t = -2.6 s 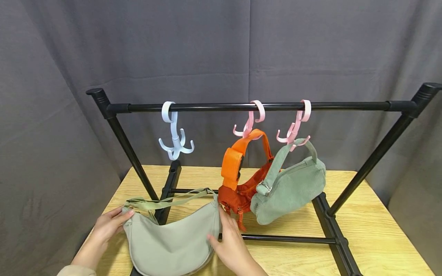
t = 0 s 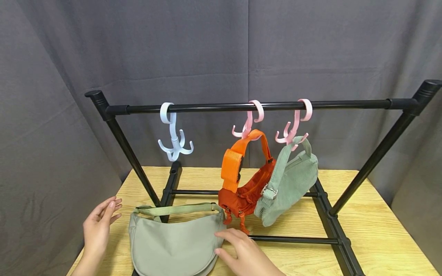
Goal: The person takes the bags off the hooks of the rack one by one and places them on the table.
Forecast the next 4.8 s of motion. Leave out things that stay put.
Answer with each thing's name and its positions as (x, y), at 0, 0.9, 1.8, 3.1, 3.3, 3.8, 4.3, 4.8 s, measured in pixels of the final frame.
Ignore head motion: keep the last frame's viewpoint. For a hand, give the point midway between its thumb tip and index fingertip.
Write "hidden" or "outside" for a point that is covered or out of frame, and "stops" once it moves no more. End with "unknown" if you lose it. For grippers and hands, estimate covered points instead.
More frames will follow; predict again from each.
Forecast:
left hand: (123, 195) (132, 197) (154, 194) (194, 186) (201, 183) (211, 175) (216, 165) (223, 153)
right hand: (216, 236) (242, 238) (271, 230) (282, 232) stops

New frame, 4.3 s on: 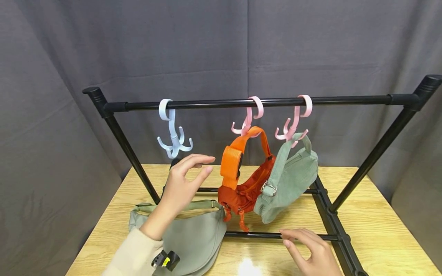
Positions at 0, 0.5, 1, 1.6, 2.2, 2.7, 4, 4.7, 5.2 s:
left hand: (215, 162) (223, 150) (235, 140) (249, 120) (261, 104) (266, 108) (262, 108) stops
right hand: (280, 231) (280, 230) (280, 231) (280, 231) (280, 232) (280, 231) (273, 217) (269, 184) (257, 166)

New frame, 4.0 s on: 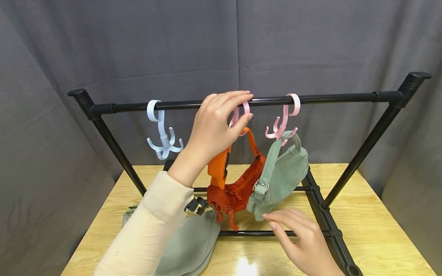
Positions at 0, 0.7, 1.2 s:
right hand: (264, 215) (259, 183) (248, 166)

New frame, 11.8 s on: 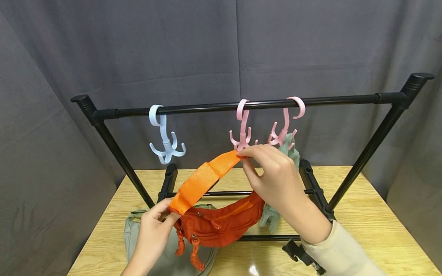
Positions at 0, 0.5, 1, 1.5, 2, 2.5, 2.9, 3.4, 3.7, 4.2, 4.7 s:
orange waist bag: (218, 222) (209, 222) (205, 225) (201, 224) (196, 226) (189, 228) (186, 233) (186, 236) (187, 237) (186, 240) (188, 244)
left hand: (187, 202) (174, 199) (167, 196) (162, 193) (158, 192) (154, 192) (153, 194) stops
right hand: (242, 156) (234, 163) (231, 171) (229, 180) (227, 189) (224, 198) (225, 209) (232, 216) (235, 218) (238, 221) (239, 229)

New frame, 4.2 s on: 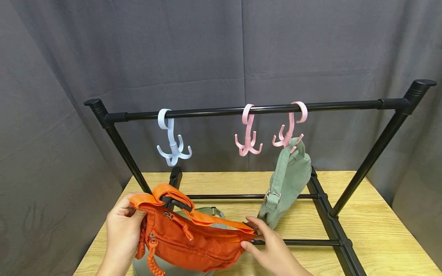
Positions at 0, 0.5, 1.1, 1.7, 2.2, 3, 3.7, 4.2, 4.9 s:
orange waist bag: (191, 242) (193, 245) (205, 246) (226, 249) (239, 252) (253, 253) (255, 252) stops
left hand: (156, 194) (157, 195) (164, 197) (182, 203) (194, 213) (209, 220) (206, 222) (205, 220) (203, 212)
right hand: (242, 224) (243, 231) (255, 232) (275, 233) (285, 234) (297, 234) (298, 231) (300, 229) (302, 230)

